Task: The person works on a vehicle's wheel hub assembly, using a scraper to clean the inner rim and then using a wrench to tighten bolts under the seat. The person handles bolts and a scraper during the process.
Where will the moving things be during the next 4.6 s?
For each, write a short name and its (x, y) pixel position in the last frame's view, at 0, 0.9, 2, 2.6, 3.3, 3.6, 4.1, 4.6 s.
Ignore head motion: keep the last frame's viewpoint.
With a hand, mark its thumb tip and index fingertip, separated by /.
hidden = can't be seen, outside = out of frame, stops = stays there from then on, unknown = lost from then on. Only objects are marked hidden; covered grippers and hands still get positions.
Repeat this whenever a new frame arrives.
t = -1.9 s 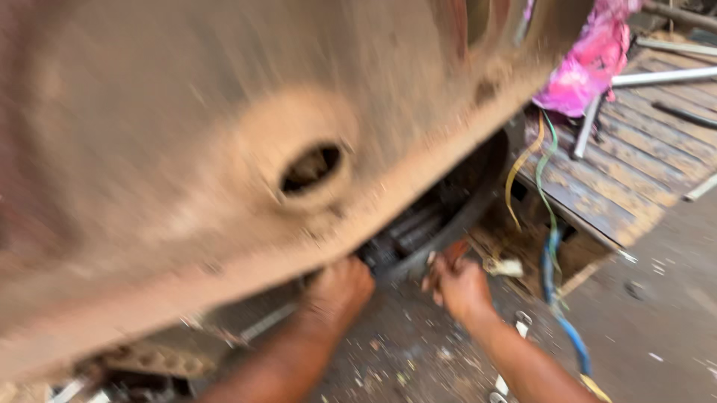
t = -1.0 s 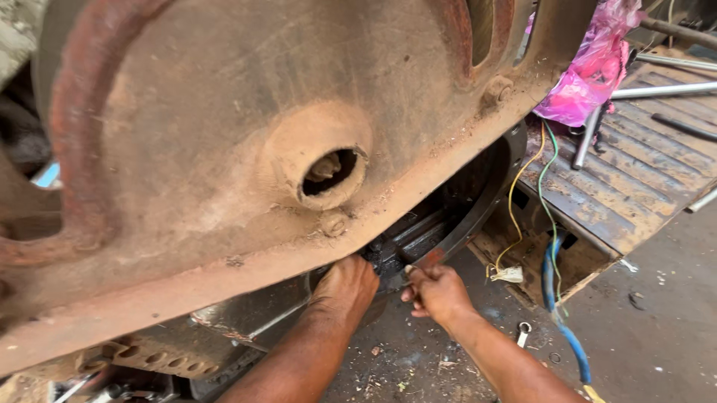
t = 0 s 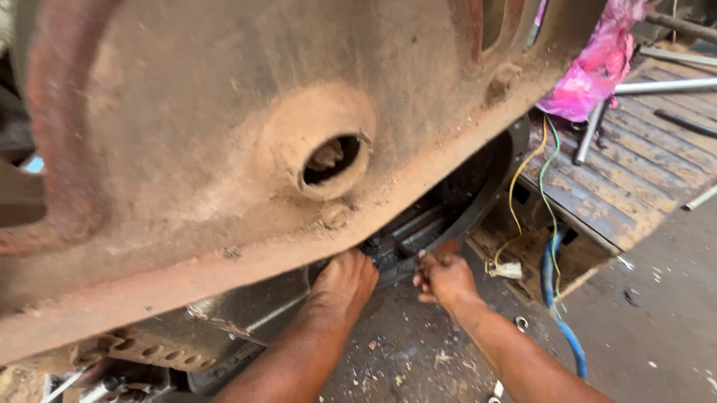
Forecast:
flat metal scraper blade: (431, 256) (422, 263) (425, 264) (418, 261) (409, 270) (412, 274) (400, 276) (398, 272)
left hand: (346, 287)/(344, 274) (348, 284)/(344, 273) (352, 282)/(345, 274) (354, 286)/(345, 279) (373, 369)/(349, 339) (371, 353)/(348, 323) (373, 353)/(352, 324) (375, 351)/(355, 323)
right hand: (416, 254)/(412, 271) (409, 265)/(408, 283) (412, 262)/(409, 281) (408, 273)/(398, 277) (396, 272)/(395, 288) (398, 272)/(394, 289) (397, 274)/(388, 285) (395, 271)/(389, 282)

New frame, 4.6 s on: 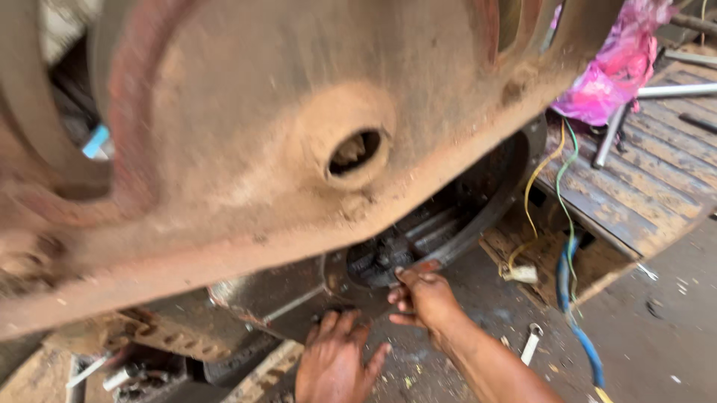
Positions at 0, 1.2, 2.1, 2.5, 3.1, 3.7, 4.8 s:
flat metal scraper blade: (410, 273) (410, 275) (413, 267) (420, 264) (399, 268) (397, 272) (393, 266)
right hand: (407, 272)/(400, 282) (403, 275)/(399, 288) (410, 266)/(404, 282) (412, 259)/(406, 279) (396, 266)/(393, 283) (393, 266)/(385, 280) (390, 265)/(383, 281)

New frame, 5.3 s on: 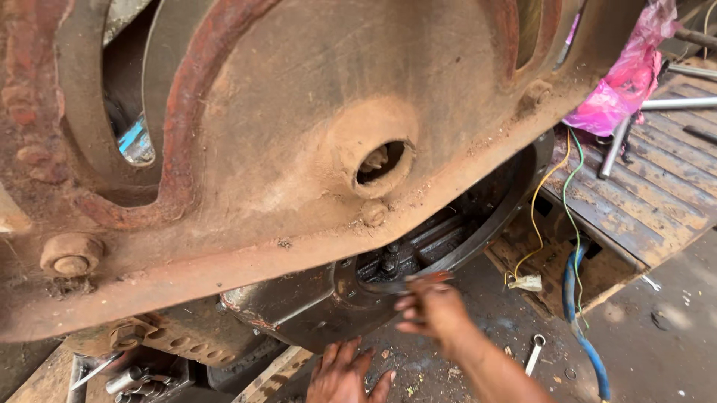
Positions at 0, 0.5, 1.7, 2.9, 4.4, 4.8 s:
flat metal scraper blade: (417, 282) (441, 274) (493, 361) hidden (515, 209) (508, 203)
left hand: (387, 373)/(370, 348) (404, 368)/(392, 369) (413, 358)/(447, 377) (451, 367)/(442, 356) (481, 221)/(476, 209) (478, 215)/(473, 210)
right hand: (413, 274)/(402, 291) (433, 273)/(428, 290) (500, 363)/(483, 373) (498, 365)/(499, 350) (514, 219)/(525, 202) (510, 206)/(516, 193)

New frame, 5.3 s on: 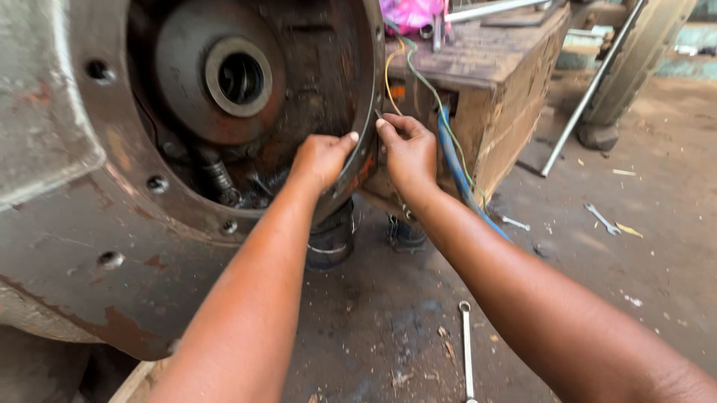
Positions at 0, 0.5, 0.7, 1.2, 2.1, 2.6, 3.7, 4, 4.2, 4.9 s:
flat metal scraper blade: (381, 118) (373, 138) (377, 126) (371, 99) (358, 122) (362, 138) (358, 133) (353, 134) (362, 97) (357, 137)
left hand: (353, 137)/(348, 152) (354, 135)/(348, 152) (355, 134)/(354, 152) (351, 136)/(352, 160) (349, 127)/(347, 146) (343, 125)/(346, 150) (336, 134)/(337, 155) (334, 126)/(338, 149) stops
right hand: (380, 125)/(383, 120) (372, 140)/(375, 134) (376, 131)/(380, 124) (375, 109)/(376, 98) (362, 134)/(367, 117) (361, 140)/(366, 125) (359, 141)/(360, 131) (353, 137)/(355, 126) (363, 107)/(365, 98) (362, 138)/(364, 132)

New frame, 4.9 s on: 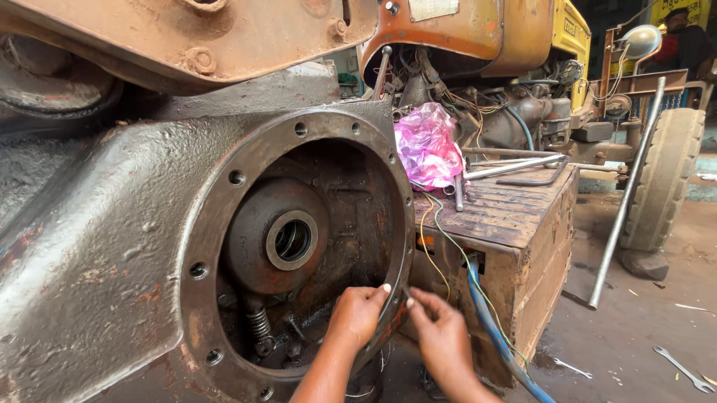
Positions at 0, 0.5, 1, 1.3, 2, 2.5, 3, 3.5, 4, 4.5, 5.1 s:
left hand: (387, 284)/(388, 304) (387, 282)/(389, 303) (386, 282)/(389, 305) (387, 285)/(388, 304) (386, 285)/(388, 308) (384, 286)/(383, 304) (386, 286)/(385, 302) (387, 284)/(386, 303) (387, 286)/(385, 305) (385, 287)/(386, 310) (396, 297)/(385, 265)
right hand: (413, 297)/(414, 289) (415, 315)/(414, 302) (405, 310)/(405, 298) (409, 298)/(408, 289) (408, 296)/(406, 285) (408, 293)/(407, 284) (407, 302)/(405, 291) (409, 294)/(407, 282) (411, 291)/(408, 280) (411, 302)/(414, 283) (405, 302)/(400, 275)

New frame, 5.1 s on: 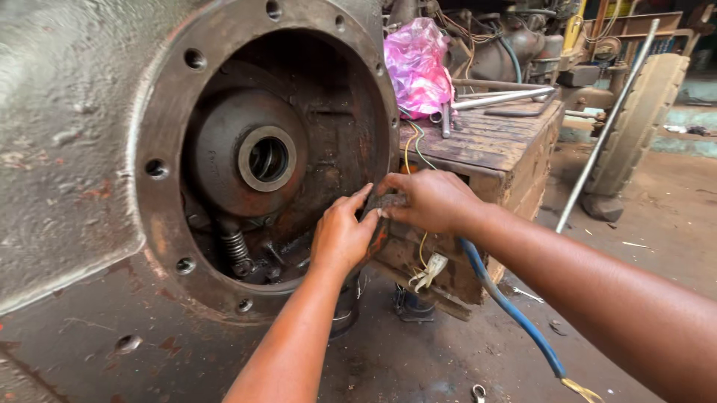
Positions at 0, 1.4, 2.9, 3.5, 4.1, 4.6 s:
flat metal scraper blade: (387, 203) (381, 145) (372, 164) (400, 140) (403, 151) (395, 141)
left hand: (379, 212)/(370, 180) (367, 237)/(335, 242) (370, 240)/(344, 239) (383, 242)/(355, 248) (388, 249)/(366, 252) (383, 245)/(356, 245)
right hand: (387, 216)/(384, 190) (371, 160)/(390, 164) (365, 186)/(369, 174) (389, 162)/(404, 159) (389, 176)/(399, 172) (385, 176)/(399, 168)

